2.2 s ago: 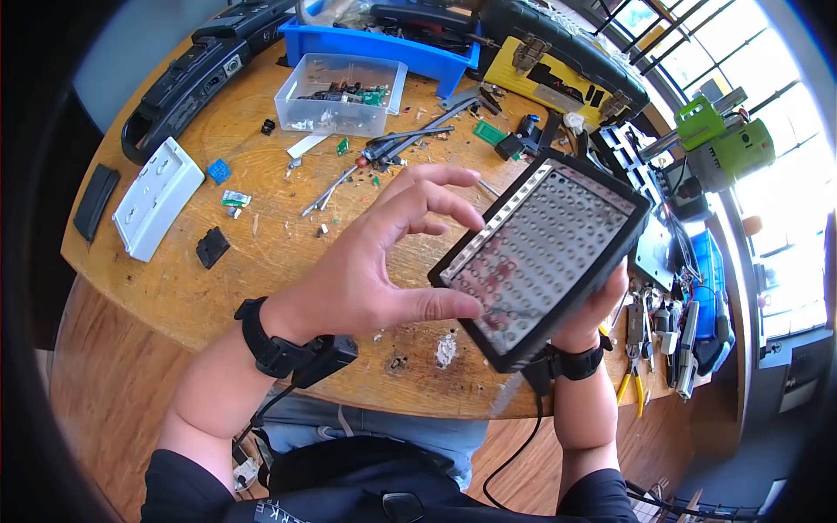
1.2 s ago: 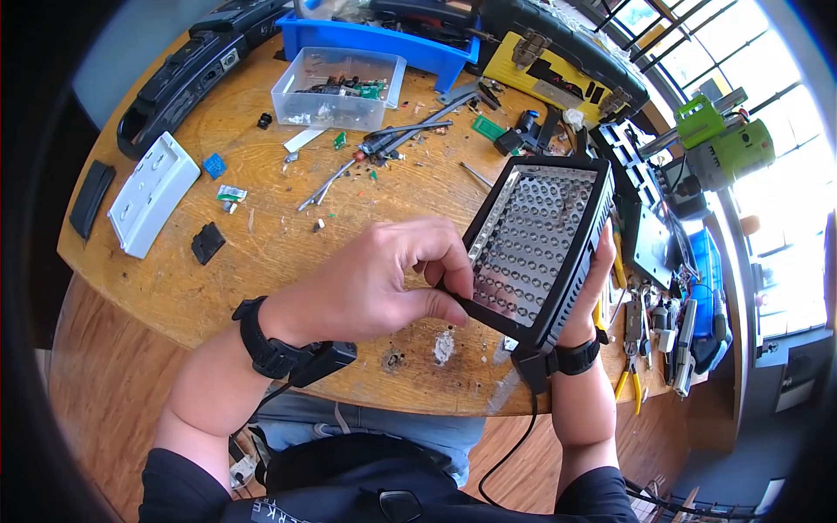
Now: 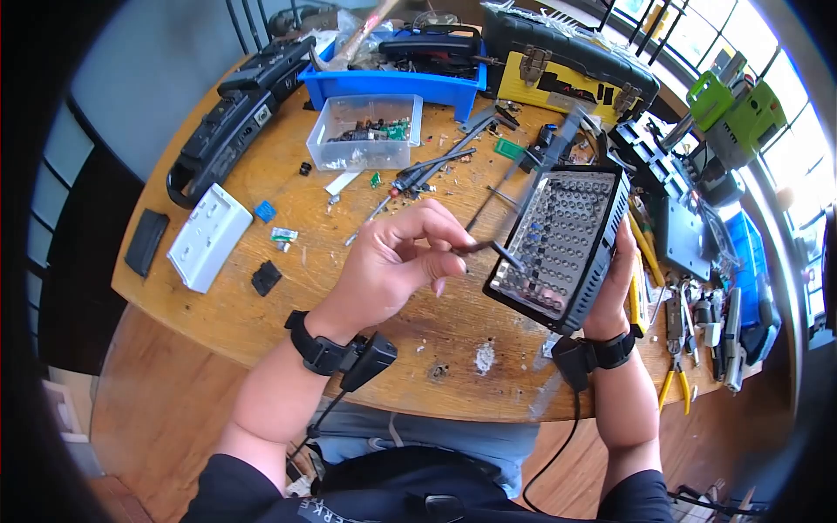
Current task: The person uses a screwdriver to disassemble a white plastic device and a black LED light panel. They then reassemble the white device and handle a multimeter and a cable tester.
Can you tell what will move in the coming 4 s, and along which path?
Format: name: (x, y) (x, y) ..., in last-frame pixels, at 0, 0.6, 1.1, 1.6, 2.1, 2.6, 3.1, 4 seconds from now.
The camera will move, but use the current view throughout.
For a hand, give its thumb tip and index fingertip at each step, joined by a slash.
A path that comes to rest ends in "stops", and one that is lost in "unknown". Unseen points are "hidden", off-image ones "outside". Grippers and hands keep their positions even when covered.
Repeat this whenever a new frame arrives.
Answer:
black LED light panel: (560, 246) (566, 242) (564, 247) (569, 247) (555, 249) (523, 209) (519, 196) (493, 153)
thin black rectangular frame: (523, 196) (251, 129) (260, 189) (292, 204) (294, 216) stops
perforated silver reflector plate: (553, 243) (554, 238) (557, 244) (568, 246) (554, 250) (525, 210) (524, 199) (499, 163)
left hand: (462, 266)/(468, 249) (248, 154)/(257, 140) (226, 212)/(236, 204) (293, 206)/(294, 196) (547, 279)/(531, 239) (512, 243)/(472, 165) (521, 263)/(475, 165) (501, 249)/(450, 167)
right hand: (628, 220)/(577, 200) (619, 214)/(580, 201) (621, 215)/(572, 199) (618, 219)/(586, 197) (608, 218)/(564, 198) (568, 225)/(557, 191) (553, 233)/(551, 211) (537, 250)/(536, 206)

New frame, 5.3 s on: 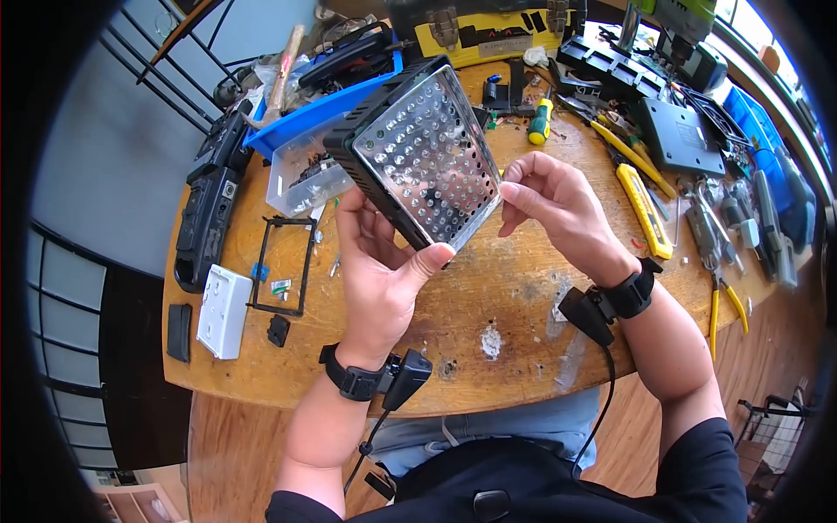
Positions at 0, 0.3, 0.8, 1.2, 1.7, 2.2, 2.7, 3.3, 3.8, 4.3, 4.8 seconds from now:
black LED light panel: (413, 154) (404, 159) (407, 157) (407, 157) (289, 151) (297, 243) (350, 249) (455, 276) (462, 275) (456, 279) (451, 267)
perforated silver reflector plate: (426, 157) (421, 163) (417, 161) (468, 151) (480, 128) (287, 241) (299, 263) stops
long green and yellow screwdriver: hidden hidden hidden hidden hidden hidden hidden (541, 171) (559, 133) (569, 164) (574, 172)
left hand: (455, 251)/(380, 177) (443, 247)/(378, 170) (436, 247)/(380, 164) (448, 252)/(392, 165) (267, 208)/(291, 166) (247, 295)/(298, 206) (287, 299)/(350, 199) (404, 292)/(444, 219) (425, 254)/(445, 231) (426, 240)/(447, 226) (416, 234)/(436, 211)
right hand: (503, 186)/(506, 188) (510, 182)/(506, 181) (512, 183)/(489, 179) (511, 192)/(496, 183) (515, 171)/(513, 175) (308, 231)/(299, 221) (441, 174)/(426, 149) (547, 194)/(540, 171) (596, 112)/(576, 111) (617, 116)/(565, 119) (615, 118)/(558, 121)

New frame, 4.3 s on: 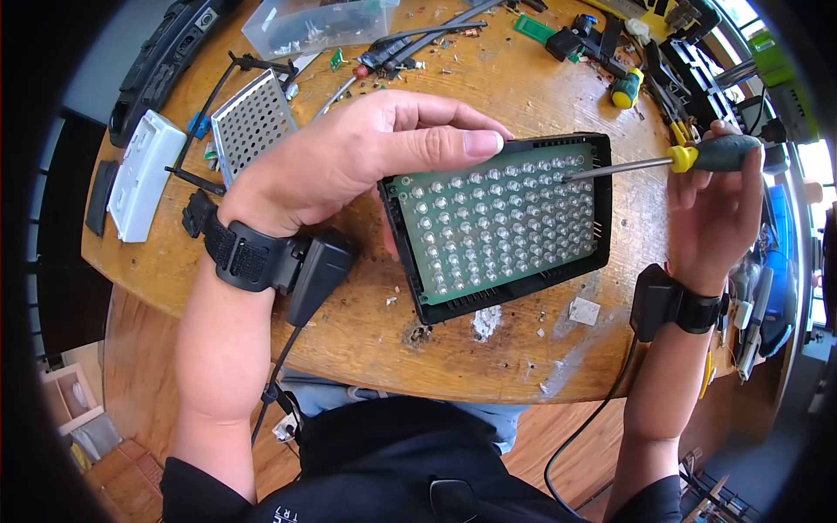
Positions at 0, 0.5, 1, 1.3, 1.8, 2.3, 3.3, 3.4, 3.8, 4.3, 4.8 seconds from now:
black LED light panel: (500, 225) (497, 204) (488, 144) stops
long green and yellow screwdriver: (680, 158) (678, 170) (683, 144) (677, 143) (675, 147) (684, 153) (737, 168) (737, 168) (694, 139) (681, 150) (677, 153)
left hand: (497, 146)/(505, 141) (485, 129)/(497, 113) (460, 73)/(468, 72) (456, 67)/(464, 72) (452, 72)/(458, 75) (455, 67)/(461, 73) (451, 62)/(455, 70) unknown
right hand: (756, 157)/(707, 115) (751, 156)/(698, 110) (752, 150)/(711, 117) (746, 148)/(716, 124) (744, 151)/(727, 130) (753, 163)/(736, 142) (772, 167)/(749, 147) (772, 167)/(749, 148) (750, 150)/(727, 145) (748, 151)/(725, 136) (741, 159)/(724, 141)

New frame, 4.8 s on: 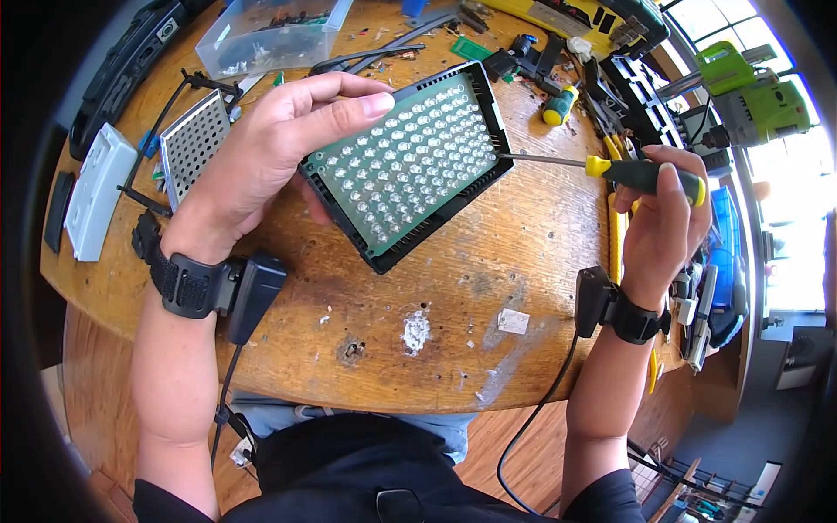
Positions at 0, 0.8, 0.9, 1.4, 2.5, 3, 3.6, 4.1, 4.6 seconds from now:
black LED light panel: (407, 163) (422, 161) (426, 161) (431, 163) (411, 158) (410, 156) (413, 154) (413, 155) (420, 176)
long green and yellow screwdriver: (602, 167) (606, 178) (614, 180) (632, 187) (658, 519) (670, 512) outside (659, 197) (628, 195)
left hand: (377, 106)/(385, 103) (397, 102)/(398, 102) (398, 100)/(397, 104) (395, 97)/(395, 98) (384, 95)/(389, 105) (384, 93)/(389, 104) (384, 91)/(392, 103) (382, 95)/(395, 105) (392, 109)/(402, 112)
right hand: (669, 169)/(652, 152) (653, 180)/(644, 167) (677, 177)/(647, 170) (671, 168)/(652, 165) (675, 465)/(634, 491) (676, 452)/(637, 479) (667, 460)/(625, 483) (719, 256)/(678, 191) (698, 184)/(681, 175)

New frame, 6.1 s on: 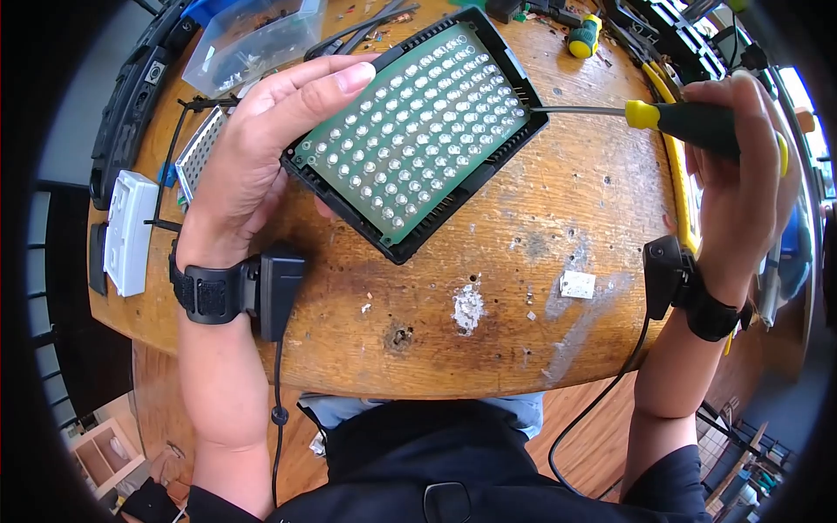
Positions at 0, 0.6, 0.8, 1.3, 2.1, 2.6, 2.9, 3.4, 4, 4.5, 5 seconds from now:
black LED light panel: (416, 132) (415, 133) (415, 134) (412, 141) (402, 146) (405, 149) (404, 151) (402, 149) (401, 152) (402, 141) (396, 137)
long green and yellow screwdriver: (650, 116) (646, 127) (650, 115) (643, 133) (640, 123) (632, 141) (633, 136) (636, 122) (648, 120) (633, 116) (634, 111)
left hand: (356, 60)/(381, 72) (354, 68)/(385, 87) (356, 68)/(387, 83) (369, 80)/(392, 84) (354, 90)/(382, 82) (359, 96)/(380, 95) (353, 94)/(381, 93) (350, 91)/(381, 86) (356, 90)/(384, 90) (350, 92)/(374, 81) (340, 73)/(372, 74)
right hand: (753, 103)/(706, 90) (721, 128)/(709, 94) (726, 91)/(705, 92) (694, 134)/(700, 137) (682, 74)/(692, 114) (663, 158)/(677, 142) (682, 104)/(672, 103) (696, 56)/(671, 69) (744, 81)/(710, 80) (739, 93)/(711, 55) (728, 93)/(705, 31)

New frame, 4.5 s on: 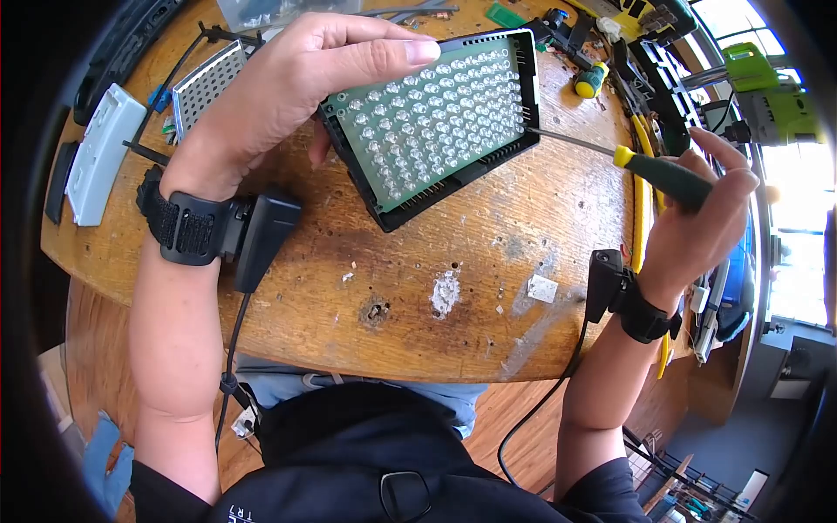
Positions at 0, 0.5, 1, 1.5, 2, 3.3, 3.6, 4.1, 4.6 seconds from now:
black LED light panel: (434, 124) (434, 120) (432, 117) (429, 117) (429, 119) (431, 116) (425, 115) (425, 101) (426, 90)
left hand: (416, 65)/(418, 63) (418, 45)/(422, 57) (411, 54)/(414, 56) (421, 44)/(420, 62) (422, 45)/(408, 78) (417, 39)/(413, 73) (410, 37)/(411, 59) (412, 34)/(421, 54) (414, 38)/(416, 51)
right hand: (719, 161)/(704, 129) (709, 159)/(706, 110) (689, 156)/(700, 105) (693, 144)/(684, 120) (708, 145)/(683, 140) (728, 149)/(696, 126) (690, 155)/(702, 122) (702, 154)/(709, 126) (698, 163)/(709, 131)

